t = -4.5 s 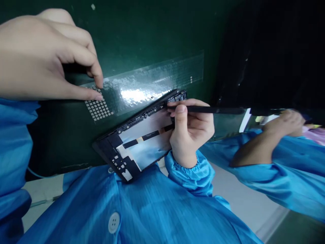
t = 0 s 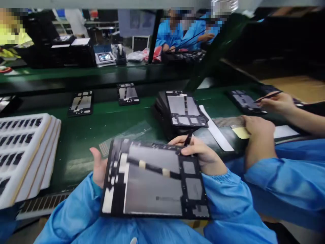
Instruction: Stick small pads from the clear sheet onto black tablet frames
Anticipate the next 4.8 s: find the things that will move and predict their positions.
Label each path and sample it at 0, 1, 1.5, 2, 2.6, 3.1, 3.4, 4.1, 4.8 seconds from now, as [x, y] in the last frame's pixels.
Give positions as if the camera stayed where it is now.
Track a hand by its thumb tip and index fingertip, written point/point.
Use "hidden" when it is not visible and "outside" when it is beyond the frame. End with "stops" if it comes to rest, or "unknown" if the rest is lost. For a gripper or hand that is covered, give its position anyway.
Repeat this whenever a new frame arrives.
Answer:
black tweezers: [189, 138] [109, 136] [108, 137] [121, 152] [122, 154] [108, 137] [110, 136] [111, 138] [124, 133]
black tablet frame: [155, 180] [130, 167] stops
left hand: [106, 158]/[129, 155] [107, 145]/[108, 142] [107, 148]/[108, 141] [105, 147]/[109, 138] [104, 143]/[110, 137] [102, 145]/[112, 138] [104, 143]/[111, 137] [104, 143]/[111, 138] [104, 140]/[109, 138]
right hand: [177, 153]/[169, 146] [103, 142]/[106, 140] [102, 144]/[106, 143] [118, 155]/[117, 153] [118, 161]/[114, 155] [103, 147]/[106, 145] [108, 145]/[108, 145] [105, 145]/[108, 144] [121, 139]/[121, 137]

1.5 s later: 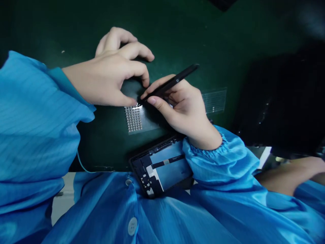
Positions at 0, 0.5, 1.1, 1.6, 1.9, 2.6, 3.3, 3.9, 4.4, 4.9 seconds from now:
black tweezers: [169, 85] [204, 158] [202, 163] [170, 85] [196, 96] [187, 99] [236, 105] [287, 112] [225, 111] [224, 111]
left hand: [134, 104]/[139, 86] [141, 106]/[143, 78] [150, 100]/[147, 78] [152, 111]/[148, 81] [156, 102]/[148, 80] [154, 104]/[147, 81] [154, 89]/[145, 79] [182, 98]/[159, 107] [153, 109]/[158, 110] [158, 109]/[158, 109]
right hand: [145, 102]/[146, 96] [181, 150]/[182, 146] [168, 157]/[173, 149] [142, 109]/[144, 104] [164, 115]/[164, 113] [153, 110]/[155, 104] [204, 113]/[200, 104] [221, 120]/[221, 109] [195, 120]/[190, 114] [193, 118]/[189, 114]

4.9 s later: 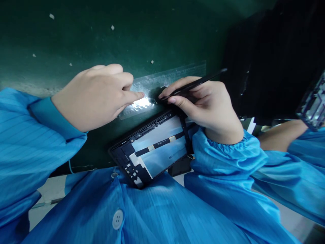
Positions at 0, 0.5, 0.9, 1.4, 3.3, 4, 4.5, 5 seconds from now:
black tweezers: [193, 85] [181, 145] [179, 148] [135, 70] [222, 113] [128, 72] [223, 119] [224, 117]
left hand: [128, 96]/[134, 96] [127, 98]/[136, 97] [129, 99]/[137, 96] [101, 81]/[108, 75] unknown
right hand: [165, 99]/[161, 95] [156, 142]/[158, 137] [149, 144]/[150, 139] [109, 100]/[114, 92] [176, 116]/[179, 108] [101, 102]/[107, 92] [195, 114]/[197, 111] [186, 112]/[187, 107]

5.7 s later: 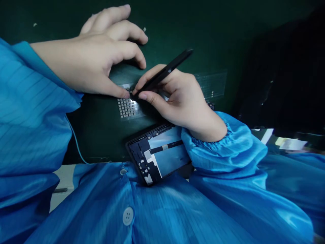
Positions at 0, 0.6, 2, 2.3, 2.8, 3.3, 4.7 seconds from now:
black tweezers: [162, 74] [259, 161] hidden hidden outside outside [291, 96]
black tablet frame: [161, 150] [177, 140] hidden hidden hidden hidden hidden
left hand: [129, 96]/[137, 65] [179, 158]/[161, 119] unknown
right hand: [131, 98]/[135, 90] [242, 154]/[239, 152] unknown

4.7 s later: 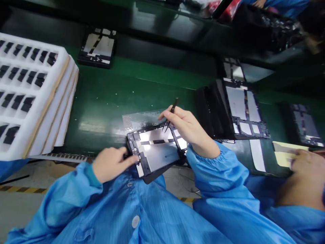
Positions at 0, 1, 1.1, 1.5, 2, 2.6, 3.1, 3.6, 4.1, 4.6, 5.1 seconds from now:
black tweezers: [171, 115] [141, 114] [140, 115] [155, 131] [154, 120] [140, 114] [161, 132] [144, 115] [142, 116] [181, 125] [178, 126]
right hand: [161, 111]/[158, 121] [133, 121]/[130, 121] [132, 120]/[131, 121] [148, 134]/[148, 129] [139, 129]/[139, 123] [133, 123]/[134, 121] [150, 135]/[151, 130] [135, 125]/[135, 122] [132, 124]/[133, 122] [169, 126]/[172, 124] [164, 128]/[167, 124]

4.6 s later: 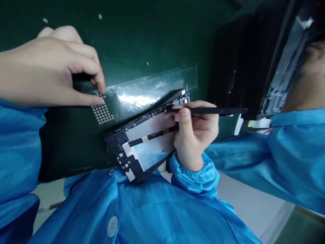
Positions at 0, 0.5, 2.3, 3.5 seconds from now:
black tweezers: [208, 111] [205, 114] [205, 114] [235, 133]
right hand: [182, 110]/[189, 107] [172, 113]/[178, 107] [177, 111]/[182, 106] [216, 132]/[216, 130]

